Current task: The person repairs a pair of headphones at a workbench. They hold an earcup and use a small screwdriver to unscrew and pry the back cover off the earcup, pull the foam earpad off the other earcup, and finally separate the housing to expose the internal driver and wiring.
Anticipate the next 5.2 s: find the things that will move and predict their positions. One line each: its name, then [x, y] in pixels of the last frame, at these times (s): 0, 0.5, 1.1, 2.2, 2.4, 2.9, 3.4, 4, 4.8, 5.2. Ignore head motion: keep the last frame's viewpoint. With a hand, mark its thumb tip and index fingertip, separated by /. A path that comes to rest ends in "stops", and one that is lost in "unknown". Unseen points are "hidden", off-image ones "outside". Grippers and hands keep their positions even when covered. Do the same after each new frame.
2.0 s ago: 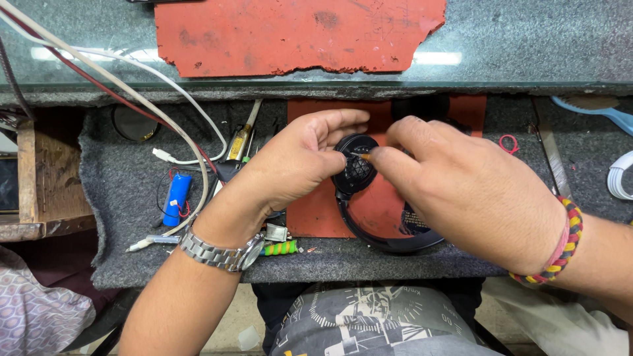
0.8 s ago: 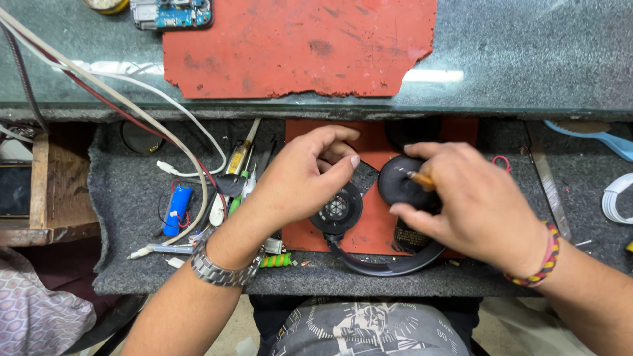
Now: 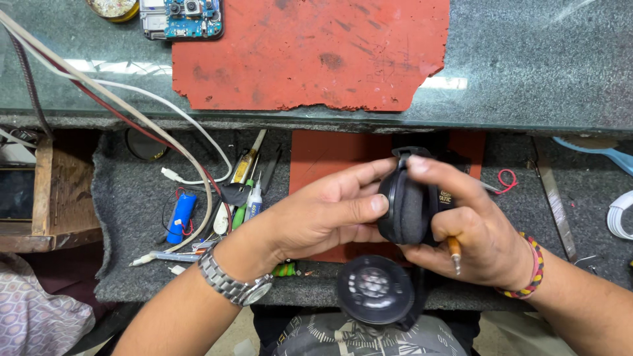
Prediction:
black headphones: [396, 237] [398, 237] [396, 228] [408, 238] [422, 220] [421, 228] [420, 228] [414, 250] stops
small gold screwdriver: [454, 247] [476, 231] [466, 203] [447, 259] [456, 254] [445, 249] [469, 217] [443, 246] [441, 227] [459, 188]
black foam earpad: [413, 206] [412, 205] [409, 201] [408, 206] [408, 207] [405, 207] [411, 201] [394, 203] [388, 203] [393, 210]
left hand: [381, 199]/[408, 166] [392, 222]/[408, 171] [394, 231]/[401, 170] [383, 203]/[409, 178] [386, 199]/[417, 182] [385, 198]/[415, 188] [378, 183]/[414, 194] [370, 165]/[397, 201] [364, 162]/[403, 198] [377, 178]/[397, 206]
right hand: [402, 244]/[441, 227] [406, 243]/[466, 240] [413, 226]/[451, 212] [401, 246]/[443, 236] [413, 240]/[447, 241] [389, 250]/[441, 240] [405, 239]/[457, 224] [411, 231]/[434, 231] [408, 234]/[442, 217] [404, 216]/[426, 187]

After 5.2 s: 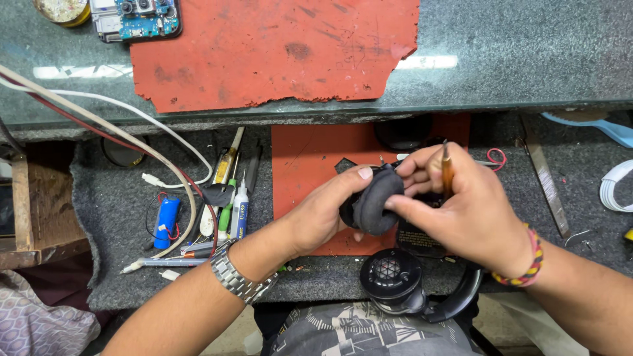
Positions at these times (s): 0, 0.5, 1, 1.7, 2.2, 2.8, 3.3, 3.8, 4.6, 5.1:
black headphones: [405, 242] [406, 236] [407, 237] [408, 239] [411, 237] [413, 239] [413, 252] [410, 233] [401, 227] [403, 227]
small gold screwdriver: [447, 172] [470, 192] [473, 202] [434, 212] [514, 183] [534, 169] [567, 184] [512, 178] [405, 189] [398, 182]
black foam earpad: [380, 200] [397, 204] [395, 194] [395, 192] [447, 216] [487, 185] [536, 146] stops
black foam earpad: [403, 133] [403, 133] [403, 133] [403, 133] [403, 133] [403, 133] [491, 154] [553, 135] hidden hidden
left hand: [364, 168]/[388, 194] [363, 168]/[389, 196] [367, 177]/[398, 179] [374, 200]/[400, 182] [367, 190]/[392, 173] [370, 195]/[394, 188] [372, 201]/[400, 195] [362, 146]/[404, 180] [359, 160]/[395, 179] [357, 153]/[395, 176]
right hand: [394, 203]/[414, 173] [418, 207]/[468, 206] [423, 198]/[463, 197] [408, 198]/[428, 195] [479, 207]/[502, 201] [494, 164]/[531, 169] [511, 187]/[566, 192] [535, 180]/[512, 172] [419, 211]/[424, 191] [447, 228]/[403, 175]

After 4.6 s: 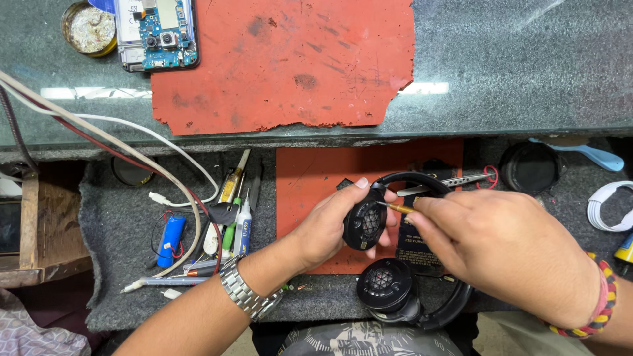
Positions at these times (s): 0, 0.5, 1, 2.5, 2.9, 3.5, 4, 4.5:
small gold screwdriver: [404, 209] [397, 203] [397, 202] [380, 225] [379, 222] [379, 222] [380, 224] [537, 223]
right hand: [418, 231]/[422, 211] [445, 248]/[402, 195] [445, 240]/[405, 193] [424, 263]/[397, 228] [429, 259]/[401, 220] [404, 263]/[389, 210] [406, 264]/[394, 218] [530, 236]/[534, 207]

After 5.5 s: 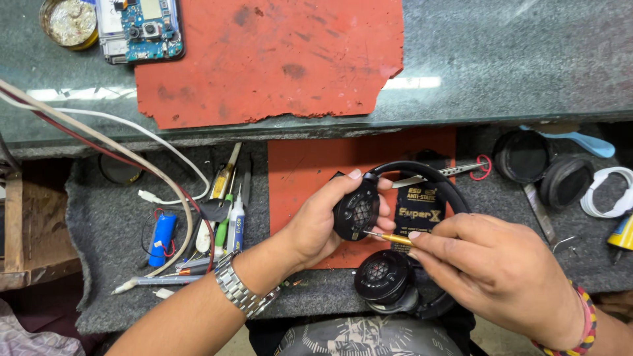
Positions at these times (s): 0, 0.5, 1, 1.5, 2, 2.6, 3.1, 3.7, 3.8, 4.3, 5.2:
small gold screwdriver: [398, 238] [401, 235] [394, 234] [392, 232] [390, 231] [393, 231] [415, 237] hidden hidden hidden [418, 231]
left hand: [352, 172]/[387, 186] [351, 169]/[388, 187] [351, 168]/[387, 186] [351, 170]/[387, 186] [351, 166]/[392, 187] [351, 165]/[391, 185] [351, 161]/[397, 186] [346, 161]/[398, 199] [348, 162]/[399, 200] [356, 168]/[398, 204] [356, 162]/[394, 189]
right hand: [423, 262]/[419, 241] [416, 257]/[418, 235] [423, 265]/[406, 233] [424, 265]/[396, 218] [431, 270]/[396, 231] [421, 272]/[400, 222] [443, 255]/[431, 232] [375, 255]/[362, 183] [375, 255]/[365, 184] [376, 252]/[371, 197] [450, 244]/[437, 227]

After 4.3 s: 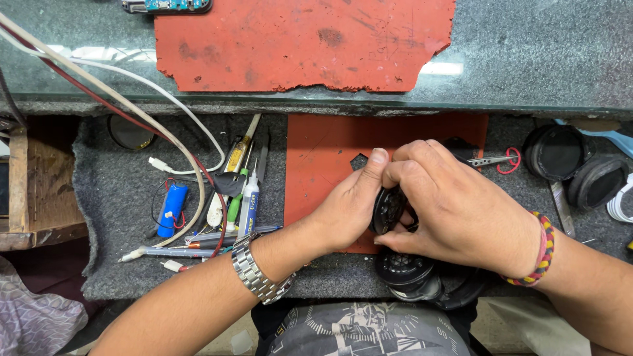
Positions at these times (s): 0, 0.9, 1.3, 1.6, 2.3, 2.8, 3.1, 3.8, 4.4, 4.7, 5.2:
small gold screwdriver: hidden [429, 221] [433, 190] [431, 191] [431, 188] [429, 189] [424, 187] [432, 191] [423, 189] [424, 199] [407, 209]
left hand: [374, 151]/[412, 192] [376, 145]/[410, 176] stops
right hand: [389, 239]/[391, 183] [462, 236]/[450, 218] [457, 215]/[455, 189] [449, 215]/[450, 190] [451, 212]/[451, 186] [451, 211]/[449, 185] [452, 214]/[442, 184] [443, 225]/[440, 178] [451, 223]/[435, 186] [457, 234]/[442, 207] [431, 241]/[431, 213]

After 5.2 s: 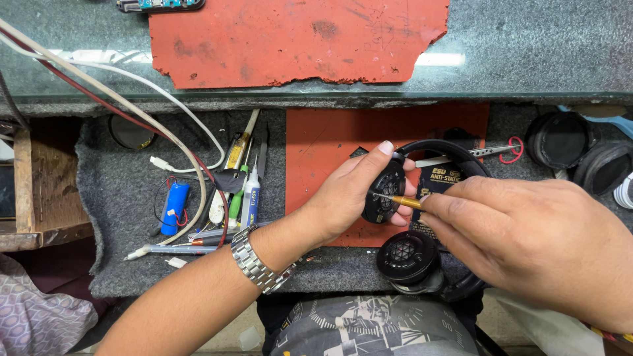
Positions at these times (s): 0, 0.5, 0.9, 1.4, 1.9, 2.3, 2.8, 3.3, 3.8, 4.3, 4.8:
small gold screwdriver: [408, 202] [403, 201] [412, 207] [421, 216] [419, 216] [417, 214] [440, 207] [488, 193] [479, 200] [442, 209] [436, 212]
left hand: [380, 142]/[413, 170] [382, 142]/[413, 170] [381, 142]/[414, 169] [379, 142]/[412, 168] [379, 142]/[414, 168] [379, 142]/[412, 168] [378, 141]/[413, 167] [371, 144]/[410, 168] [372, 136]/[413, 176] [367, 134]/[407, 162] [381, 147]/[375, 152]
right hand: [433, 233]/[433, 205] [437, 239]/[416, 198] [458, 241]/[433, 217] [448, 249]/[444, 222] [443, 248]/[440, 221] [448, 248]/[432, 217] [465, 223]/[445, 193] [391, 230]/[387, 155] [411, 228]/[393, 154] [426, 231]/[402, 166] [417, 234]/[392, 170]

